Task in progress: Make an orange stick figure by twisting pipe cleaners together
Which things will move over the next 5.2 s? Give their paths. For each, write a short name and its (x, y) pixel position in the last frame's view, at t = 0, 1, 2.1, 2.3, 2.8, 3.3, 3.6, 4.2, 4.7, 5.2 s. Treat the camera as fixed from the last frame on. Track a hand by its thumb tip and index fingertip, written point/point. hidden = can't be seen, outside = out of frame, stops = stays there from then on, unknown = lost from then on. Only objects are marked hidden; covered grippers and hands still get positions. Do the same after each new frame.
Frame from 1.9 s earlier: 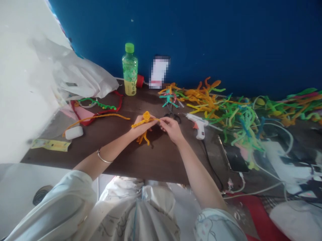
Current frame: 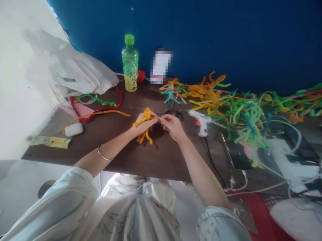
orange pipe cleaner stick figure: (146, 120) (146, 120) (146, 121) (146, 120) (153, 115) (153, 114) stops
left hand: (158, 118)/(157, 118) (159, 117)/(158, 117) (159, 118)/(159, 118) (160, 119)/(159, 121) (157, 113)/(157, 114) (156, 112)/(155, 114) (156, 111)/(155, 111) (156, 111)/(156, 113) stops
right hand: (161, 119)/(161, 121) (162, 118)/(161, 121) (161, 118)/(161, 122) (161, 121)/(161, 125) (169, 116)/(168, 117) (168, 120)/(163, 119) (166, 118)/(164, 115) (167, 118)/(167, 116) (172, 114)/(171, 113) (171, 114)/(170, 115)

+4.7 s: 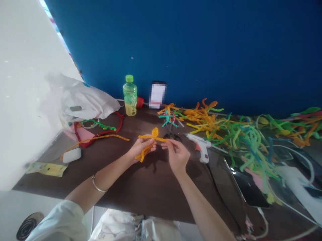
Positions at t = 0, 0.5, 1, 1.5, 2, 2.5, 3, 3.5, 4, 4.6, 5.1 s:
orange pipe cleaner stick figure: (152, 141) (151, 140) (150, 141) (157, 142) (160, 141) (159, 143) (159, 141) (153, 144) (153, 144) (155, 142) (156, 141)
left hand: (154, 140)/(154, 140) (153, 138)/(154, 139) (153, 137)/(151, 135) (150, 136)/(150, 133) (147, 132)/(150, 132) (145, 130)/(148, 135) (151, 137)/(157, 135) (155, 143)/(155, 140) stops
right hand: (168, 141)/(167, 140) (167, 141)/(167, 142) (164, 143)/(166, 136) (171, 138)/(170, 138) (173, 136)/(172, 138) (172, 136)/(171, 137) (173, 138)/(173, 141) (161, 146)/(160, 145) (168, 146)/(162, 149) (155, 147)/(155, 148) (155, 142)/(157, 141)

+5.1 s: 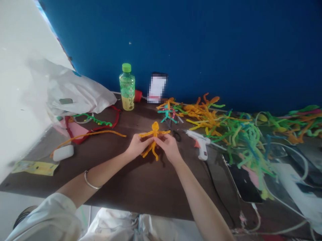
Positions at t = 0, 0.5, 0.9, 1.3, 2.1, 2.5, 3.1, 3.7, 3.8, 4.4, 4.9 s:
orange pipe cleaner stick figure: (155, 138) (154, 137) (150, 135) (140, 124) (144, 124) (145, 126) (146, 129) (151, 131) stops
long orange pipe cleaner: (88, 135) (88, 135) (88, 135) (88, 135) (101, 134) (104, 74) (166, 139) (167, 140) stops
left hand: (155, 139)/(155, 137) (156, 139)/(154, 137) (151, 133)/(154, 135) (141, 122)/(144, 125) (143, 121)/(146, 126) unknown
right hand: (154, 139)/(156, 138) (155, 138)/(159, 139) (153, 142)/(151, 138) (148, 150)/(142, 145) (74, 136)/(68, 135) (103, 82)/(96, 75) (158, 139)/(157, 128) (162, 141)/(157, 133) (163, 141)/(159, 132) (157, 140)/(155, 135) (160, 140)/(157, 135)

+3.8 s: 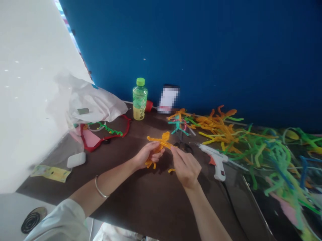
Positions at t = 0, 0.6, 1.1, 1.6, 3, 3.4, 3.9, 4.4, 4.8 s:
orange pipe cleaner stick figure: (162, 145) (161, 145) (162, 146) (161, 146) (161, 148) (166, 160) (171, 170) (163, 160) (157, 152)
long orange pipe cleaner: (179, 155) (178, 158) (178, 157) (177, 157) (189, 179) (190, 171) (174, 149) (178, 122) (203, 133)
left hand: (160, 143)/(162, 148) (161, 143)/(158, 147) (161, 145)/(157, 147) (161, 144)/(155, 147) (160, 147)/(155, 149) (167, 158)/(161, 161) (172, 168)/(168, 171) unknown
right hand: (175, 156)/(171, 147) (168, 155)/(166, 150) (171, 155)/(168, 149) (171, 156)/(167, 151) (171, 152)/(170, 152) (172, 150)/(172, 153) (176, 153)/(175, 154) (165, 153)/(164, 157) (163, 151)/(164, 156)

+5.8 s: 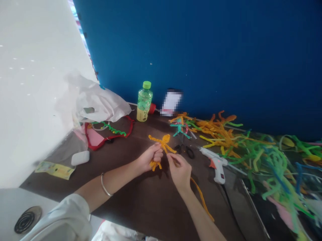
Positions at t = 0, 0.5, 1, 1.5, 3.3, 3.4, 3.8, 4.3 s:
orange pipe cleaner stick figure: (162, 146) (169, 151) (169, 152) (169, 154) (192, 137) (191, 139) (176, 143) (173, 143)
long orange pipe cleaner: (195, 183) (199, 186) (200, 187) hidden (202, 180) (202, 183) (199, 181) (199, 181)
left hand: (162, 144)/(156, 147) (169, 149)/(167, 155) (169, 151)/(168, 153) (168, 159)/(167, 156) unknown
right hand: (169, 155)/(167, 155) (171, 154)/(167, 153) (172, 155)/(169, 155) (172, 158)/(172, 154) (200, 136)/(196, 134) (198, 140)/(195, 137) (180, 148)/(178, 144) (175, 148)/(174, 145)

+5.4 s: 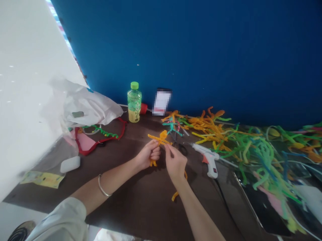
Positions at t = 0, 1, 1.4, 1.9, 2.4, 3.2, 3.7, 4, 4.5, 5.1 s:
orange pipe cleaner stick figure: (160, 142) (163, 149) (173, 146) (168, 145) (165, 146) (164, 149) (167, 146) (167, 147) (166, 149) (166, 145)
long orange pipe cleaner: (185, 176) (173, 181) (167, 175) (165, 178) (164, 179) (162, 180) (163, 177) (163, 179) stops
left hand: (159, 142)/(155, 145) (163, 147)/(164, 155) (165, 149)/(172, 156) (167, 154)/(168, 143) (164, 146)/(163, 151) (163, 151)/(161, 154) (165, 149)/(165, 155) (165, 148)/(165, 155) (166, 152)/(162, 159) (163, 152)/(165, 148)
right hand: (167, 147)/(164, 144) (168, 148)/(167, 149) (177, 145)/(178, 149) (171, 146)/(171, 145) (167, 148)/(167, 144) (166, 150)/(165, 148) (168, 147)/(168, 147) (168, 149)/(168, 152) (168, 152)/(165, 150) (168, 149)/(166, 147)

